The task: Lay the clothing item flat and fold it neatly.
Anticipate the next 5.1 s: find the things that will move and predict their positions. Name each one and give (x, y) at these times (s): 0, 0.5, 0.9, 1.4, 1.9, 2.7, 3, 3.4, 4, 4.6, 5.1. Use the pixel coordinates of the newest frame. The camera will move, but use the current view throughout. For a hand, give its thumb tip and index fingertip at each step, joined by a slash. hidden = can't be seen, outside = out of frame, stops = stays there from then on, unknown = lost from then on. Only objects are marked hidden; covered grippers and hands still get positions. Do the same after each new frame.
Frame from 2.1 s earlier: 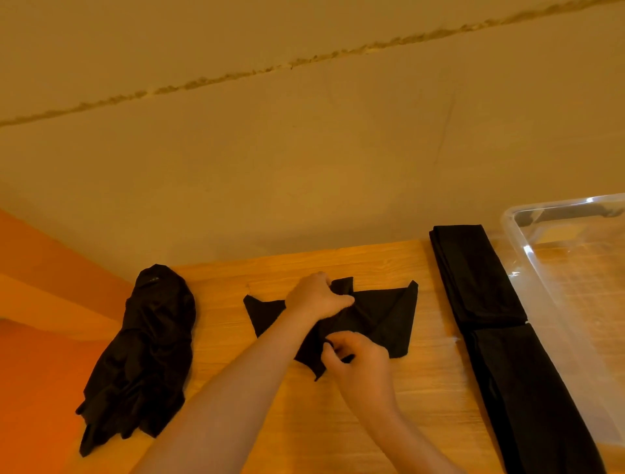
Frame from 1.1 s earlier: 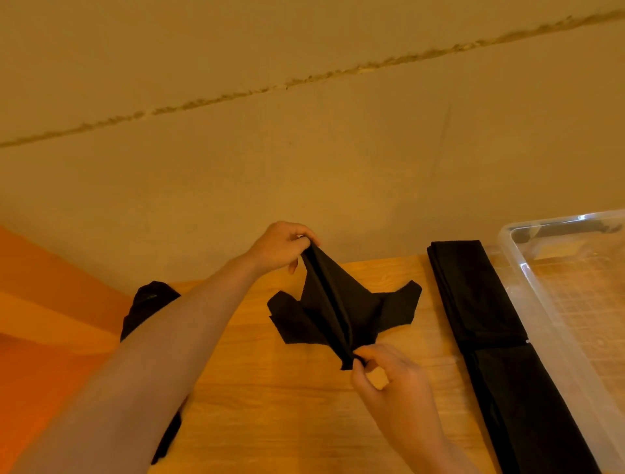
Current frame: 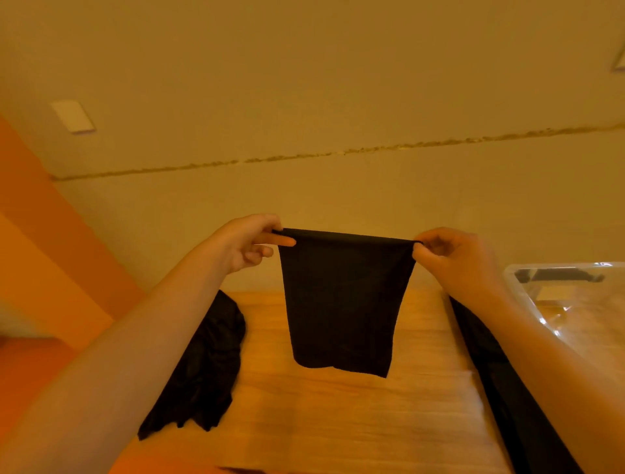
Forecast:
black garment: (342, 301) (344, 276) (347, 229) (348, 341) (346, 383) (345, 381) (347, 380) (350, 388) (351, 385) (348, 377) (350, 392)
left hand: (281, 231)/(280, 234) (295, 229)/(287, 231) (300, 219)/(295, 218) (303, 417)/(305, 405) (299, 466)/(300, 462) (344, 410)/(327, 377) (343, 389)/(326, 364) (342, 332)/(336, 311) (340, 332)/(327, 309) outside/(327, 447) outside/(309, 473)
right hand: (414, 244)/(411, 241) (399, 214)/(396, 213) (402, 199)/(397, 196) (407, 402)/(400, 390) (409, 469)/(405, 457) (354, 409)/(369, 376) (364, 393)/(378, 363) (352, 334)/(364, 313) (359, 332)/(374, 310) outside/(370, 445) outside/(390, 470)

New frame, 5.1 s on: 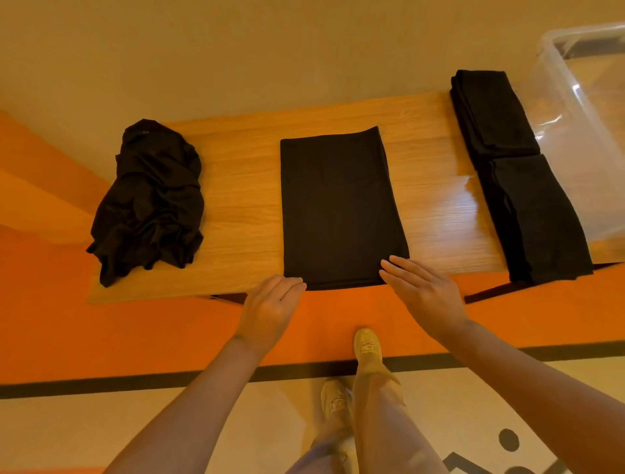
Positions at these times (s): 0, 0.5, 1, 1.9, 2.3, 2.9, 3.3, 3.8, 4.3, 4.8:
black garment: (340, 210) (345, 232) (347, 212) (341, 198) (340, 206) (343, 210) (343, 214) (349, 195) (350, 227) (347, 228)
left hand: (297, 295)/(302, 286) (298, 308)/(303, 303) (289, 221)/(288, 213) (341, 223)/(336, 203) (335, 238)/(307, 213) (297, 164)/(296, 147) (289, 171)/(290, 172) (299, 176)/(300, 169) (291, 266)/(304, 252) (345, 223)/(332, 201)
right hand: (400, 292)/(383, 273) (419, 300)/(412, 290) (407, 208)/(405, 198) (366, 215)/(362, 192) (361, 232)/(371, 199) (367, 158)/(359, 137) (371, 158)/(371, 152) (394, 150)/(392, 141) (415, 240)/(406, 235) (349, 224)/(350, 204)

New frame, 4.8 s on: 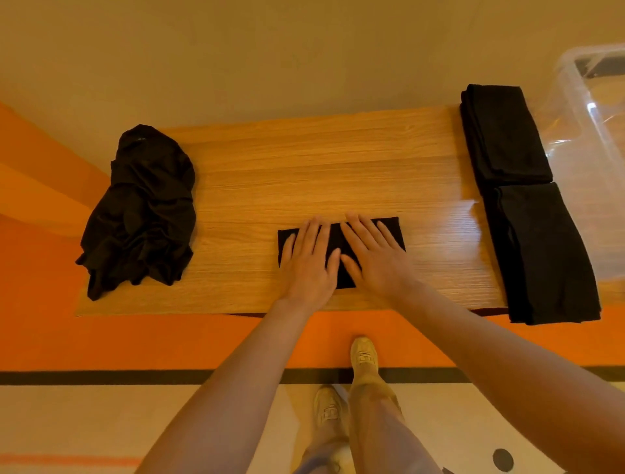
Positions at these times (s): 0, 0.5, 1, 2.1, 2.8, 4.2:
black garment: (340, 252) (338, 253) (346, 254) (428, 176) (579, 231) (601, 226)
left hand: (337, 248)/(326, 222) (330, 272)/(308, 231) (301, 245)/(293, 232) (384, 161)/(385, 147) (568, 179)/(563, 166) (513, 236)/(515, 217)
right hand: (341, 250)/(345, 225) (357, 259)/(368, 222) (383, 231)/(385, 217) (478, 201)/(493, 192) (611, 293)/(624, 310) (533, 260)/(546, 249)

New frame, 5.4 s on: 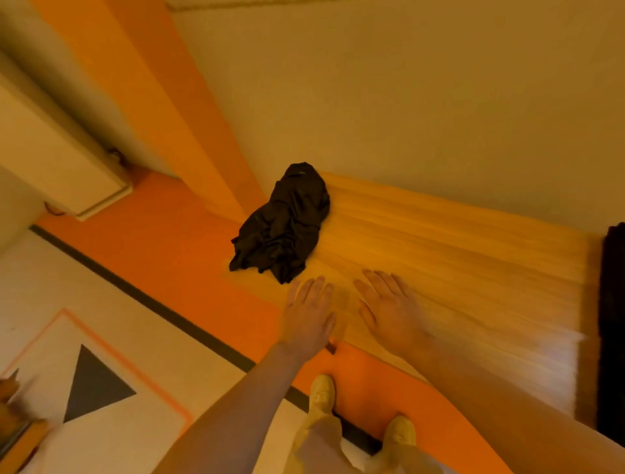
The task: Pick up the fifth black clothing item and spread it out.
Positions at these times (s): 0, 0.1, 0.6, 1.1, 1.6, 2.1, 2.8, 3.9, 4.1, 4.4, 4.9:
black garment: (283, 233) (283, 233) (283, 233) (287, 234) (284, 228) (289, 238) (286, 246) (280, 238) (277, 245) stops
left hand: (334, 319)/(327, 291) (320, 310)/(314, 281) (284, 283)/(274, 268) (279, 280)/(273, 272) (281, 253)/(276, 259) (282, 267)/(272, 239) (206, 231)/(208, 220) (245, 203)/(253, 198) (255, 212)/(259, 200) (249, 211)/(253, 207) (246, 211)/(245, 206)
right hand: (362, 303)/(361, 290) (349, 305)/(347, 292) (304, 304)/(303, 294) (290, 291)/(294, 285) (292, 272)/(295, 250) (281, 229)/(285, 243) (314, 225)/(305, 216) (262, 209)/(254, 199) (251, 202)/(246, 196) (266, 207)/(257, 198) (259, 201)/(251, 195)

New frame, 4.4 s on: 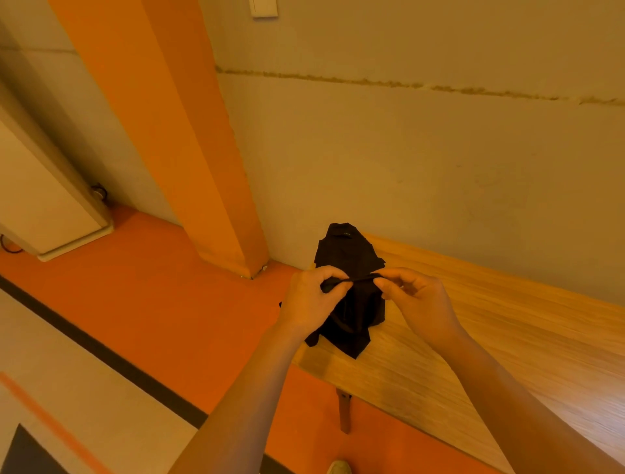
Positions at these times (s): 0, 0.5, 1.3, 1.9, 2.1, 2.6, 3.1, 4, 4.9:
black garment: (350, 313) (351, 312) (345, 319) (342, 303) (340, 305) (355, 303) (358, 314) (476, 244) outside
left hand: (349, 282)/(353, 278) (352, 283)/(350, 278) (339, 284)/(348, 263) (303, 297)/(312, 282) (296, 293)/(300, 289) (331, 278)/(330, 276) (356, 285)/(358, 283) (528, 158)/(528, 157) outside
right hand: (378, 281)/(372, 271) (379, 276)/(375, 270) (346, 301)/(334, 278) (380, 264)/(373, 255) (380, 262)/(372, 256) (396, 277)/(391, 263) (365, 290)/(360, 283) (568, 173)/(568, 173) outside

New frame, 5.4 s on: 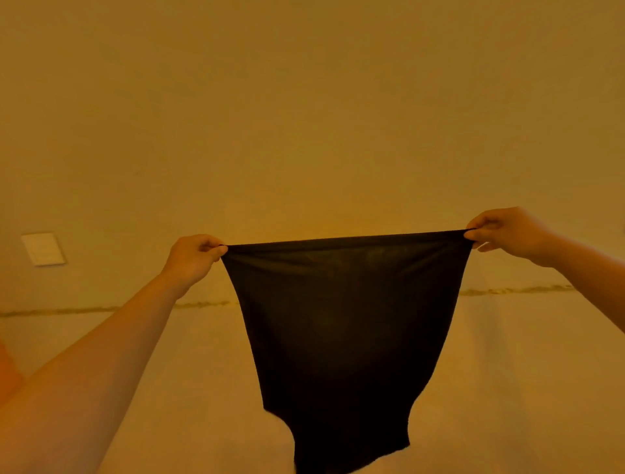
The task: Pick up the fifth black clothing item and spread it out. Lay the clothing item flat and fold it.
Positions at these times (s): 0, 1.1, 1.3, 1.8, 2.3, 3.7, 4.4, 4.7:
black garment: (344, 337) outside outside outside outside outside outside outside
left hand: (224, 247)/(225, 247) outside outside outside outside outside outside outside
right hand: (471, 236)/(471, 237) outside outside outside outside outside outside outside

